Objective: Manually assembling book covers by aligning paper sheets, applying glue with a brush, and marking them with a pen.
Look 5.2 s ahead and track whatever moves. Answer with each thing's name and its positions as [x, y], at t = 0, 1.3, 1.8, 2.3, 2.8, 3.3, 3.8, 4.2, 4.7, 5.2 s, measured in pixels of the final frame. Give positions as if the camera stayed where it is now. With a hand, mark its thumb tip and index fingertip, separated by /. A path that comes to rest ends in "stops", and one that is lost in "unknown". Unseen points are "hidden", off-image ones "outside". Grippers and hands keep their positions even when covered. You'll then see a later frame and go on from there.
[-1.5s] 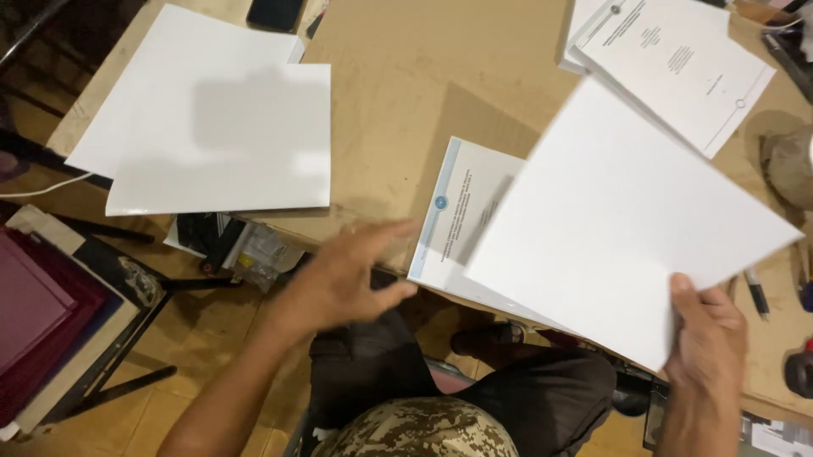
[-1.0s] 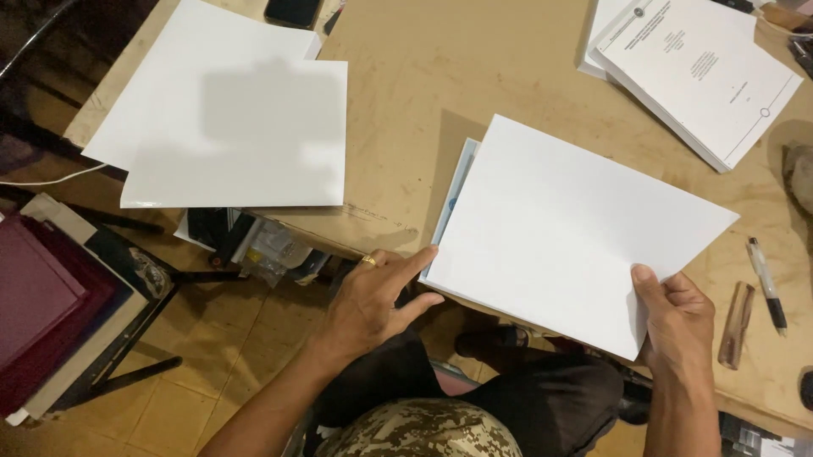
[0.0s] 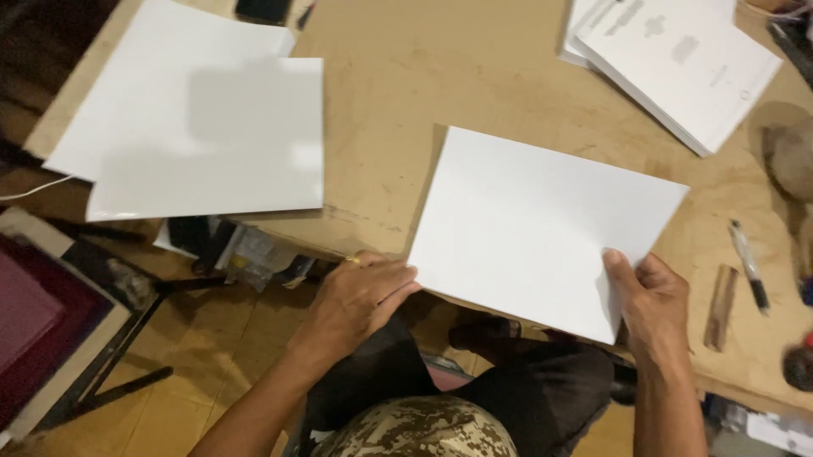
white folded paper sheet: [544, 231] [520, 231] [519, 234] [515, 236] [522, 233] [530, 217] [526, 211] [525, 209] [529, 211] [532, 215]
left hand: [418, 287]/[414, 279] [406, 287]/[409, 278] [415, 290]/[411, 282] [407, 294]/[411, 282] [406, 290]/[411, 285] [420, 271]/[426, 263] [486, 288]/[508, 283] [503, 288]/[520, 287] [415, 254]/[426, 255] [426, 268]/[425, 258]
right hand: [610, 254]/[607, 256] [610, 258]/[615, 246] [602, 348]/[597, 329] [598, 348]/[602, 340] [600, 349]/[602, 332] [606, 331]/[605, 319] [578, 319]/[597, 313] [530, 307]/[535, 291] [592, 326]/[590, 315] [708, 314]/[734, 306]

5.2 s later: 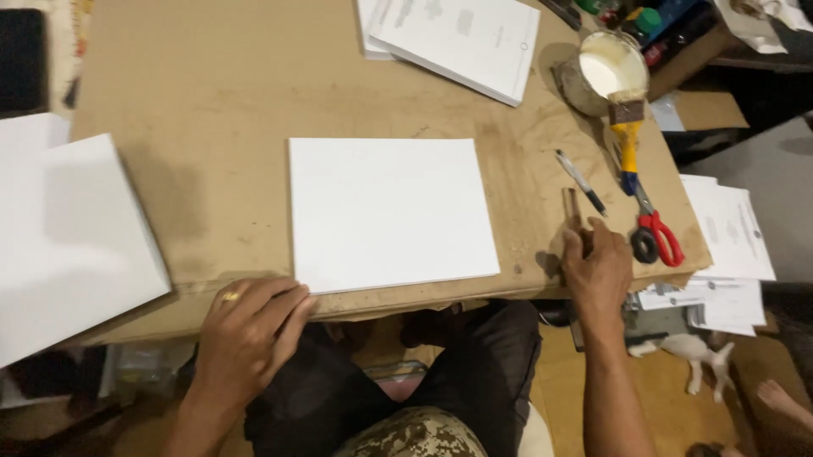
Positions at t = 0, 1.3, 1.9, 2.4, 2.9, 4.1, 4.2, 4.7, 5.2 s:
white folded paper sheet: [391, 212] [390, 210] [389, 212] [388, 214] [393, 215] [373, 221] [370, 242] [359, 256] [358, 258]
pen with black grip: [581, 182] [581, 182] [581, 182] [581, 182] [581, 182] [663, 217] [640, 215] [414, 221] [433, 229]
flat brown folding stick: [573, 216] [386, 286] [327, 314] [467, 273] [349, 266] [561, 223] stops
left hand: [312, 302]/[307, 293] [306, 293]/[311, 220] [291, 323]/[310, 223] [309, 306]/[309, 229] [311, 302]/[309, 229] [493, 236]/[486, 175] [490, 282]/[496, 211] [409, 397]/[424, 335] [395, 375]/[415, 332]
right hand: [572, 234]/[588, 219] [392, 331]/[393, 278] [339, 360]/[330, 313] [464, 317]/[464, 265] [373, 323]/[364, 267] [608, 210]/[608, 208] [589, 208]/[584, 208] [391, 230]/[384, 232] [415, 241]/[410, 251]

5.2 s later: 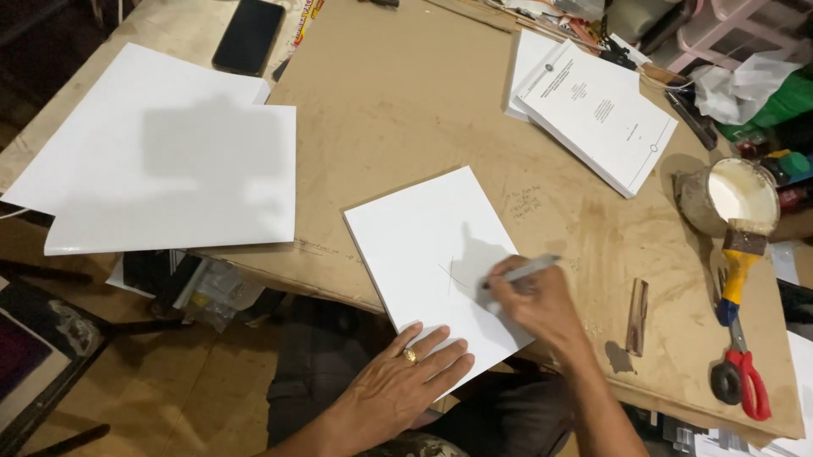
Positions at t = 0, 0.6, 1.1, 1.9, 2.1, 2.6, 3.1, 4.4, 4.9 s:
white folded paper sheet: [438, 273] [459, 274] hidden hidden hidden hidden hidden hidden hidden
white folded paper sheet: [180, 178] [180, 178] [180, 178] [184, 178] [175, 174] [451, 146] [588, 253] [508, 243] [495, 253]
thick block of book pages: hidden hidden [579, 204] [471, 262] [471, 262] [471, 262] [471, 262] hidden hidden
pen with black grip: [522, 272] [628, 271] [625, 264] [618, 253] stops
left hand: [432, 393]/[467, 359] [484, 346]/[503, 339] [464, 164]/[458, 163] [229, 239]/[243, 180] [230, 186]/[246, 139] [412, 238]/[304, 146] [392, 318]/[390, 279] [390, 303]/[385, 281] [391, 301]/[388, 286]
right hand: [495, 278]/[486, 285] [604, 282]/[616, 295] [660, 366]/[632, 297] [570, 257]/[606, 237] [569, 275]/[604, 251] [548, 287]/[590, 241] [639, 295]/[645, 269] [561, 265]/[568, 259] [564, 267]/[568, 252]

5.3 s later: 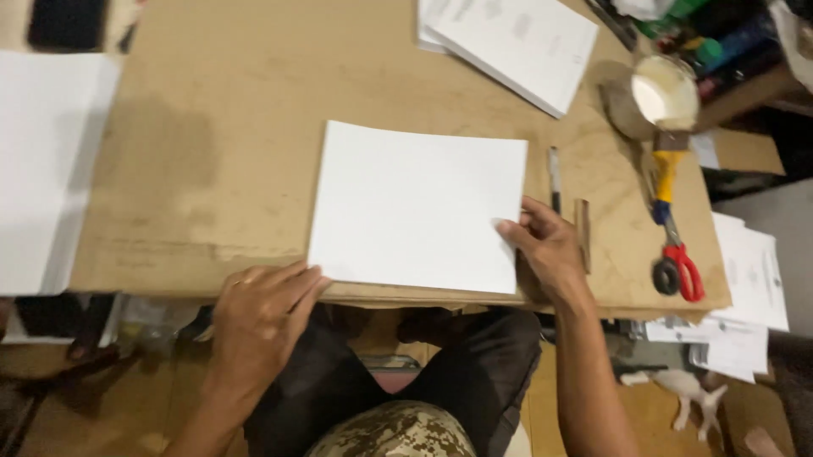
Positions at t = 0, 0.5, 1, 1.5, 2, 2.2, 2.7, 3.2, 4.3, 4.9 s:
white folded paper sheet: [419, 207] [416, 206] [416, 210] [416, 210] [415, 206] [416, 207] [416, 211] [411, 208] [419, 193] [411, 192]
flat brown folding stick: [583, 235] [583, 235] [583, 235] [583, 235] [583, 235] [583, 235] [583, 235] [583, 235] [581, 250] [453, 257]
left hand: [325, 285]/[321, 274] [322, 287]/[319, 274] [324, 287]/[320, 278] [324, 288]/[320, 278] [326, 283]/[320, 279] [330, 285]/[326, 276] [364, 284]/[373, 276] [317, 280]/[314, 273] [394, 262]/[396, 241] [334, 271]/[341, 208]
right hand: [501, 224]/[518, 199] [498, 224]/[507, 201] [507, 301]/[508, 286] [511, 302]/[508, 288] [466, 297]/[478, 280] [431, 291]/[426, 275] [437, 288]/[427, 282] [514, 295]/[504, 288] [574, 280]/[579, 257] [450, 306]/[453, 254]

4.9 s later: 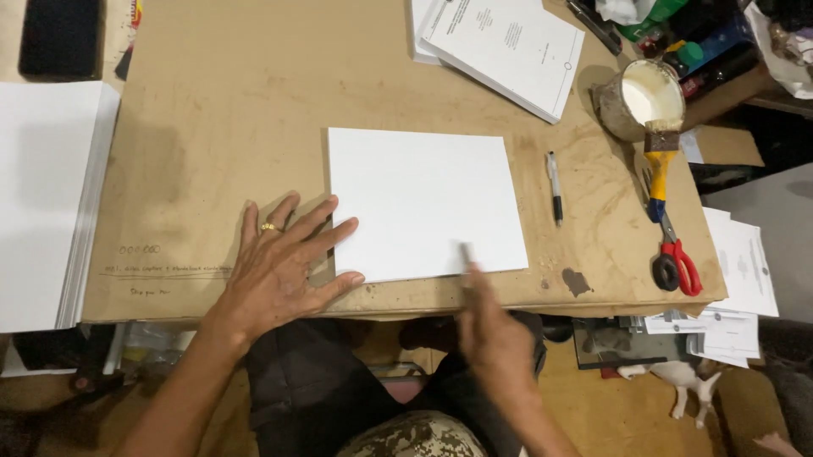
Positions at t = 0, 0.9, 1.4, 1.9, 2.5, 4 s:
pen with black grip: [554, 188] [554, 188] [554, 188] [554, 188] [554, 188] [669, 219]
flat brown folding stick: [469, 264] [561, 263] [356, 275] [607, 255] [602, 270] [602, 270]
left hand: [354, 284]/[358, 222] [341, 284]/[350, 224] [338, 286]/[349, 227] [342, 296]/[349, 264] [350, 289]/[352, 283] [535, 218]/[542, 177]
right hand: [467, 312]/[468, 261] [545, 294]/[555, 260] [373, 327]/[374, 278] [581, 263]/[617, 239] [482, 289]/[484, 272] [627, 220]/[635, 204]

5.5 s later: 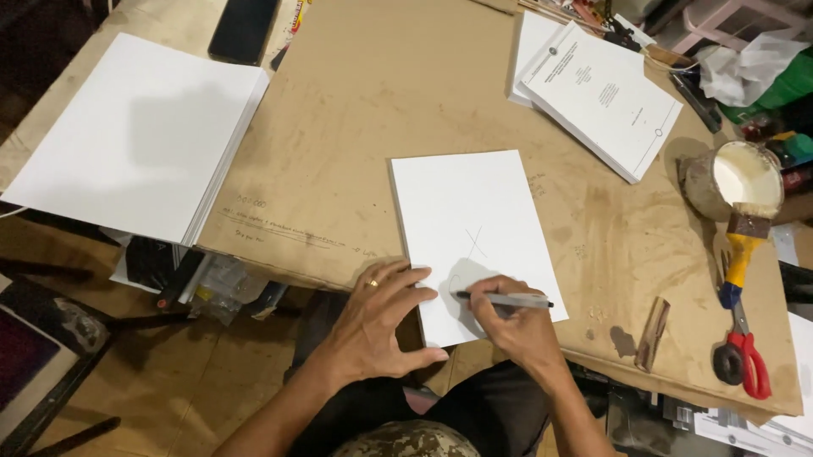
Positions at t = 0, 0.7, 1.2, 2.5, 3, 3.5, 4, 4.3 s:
pen with black grip: [506, 300] [527, 297] [539, 293] [544, 291] [562, 292] [552, 293] [603, 298] [640, 346]
left hand: [444, 355]/[434, 295] [443, 354]/[435, 298] [444, 351]/[436, 299] [443, 349]/[435, 298] [442, 350]/[435, 299] [443, 350]/[436, 299] [446, 361]/[437, 300] [422, 343]/[416, 331]
right hand: [478, 293]/[470, 291] [501, 288]/[491, 290] [509, 285]/[499, 287] [513, 280]/[504, 282] [534, 282]/[522, 285] [523, 284]/[512, 288] [565, 282]/[558, 290] [613, 321]/[605, 307]

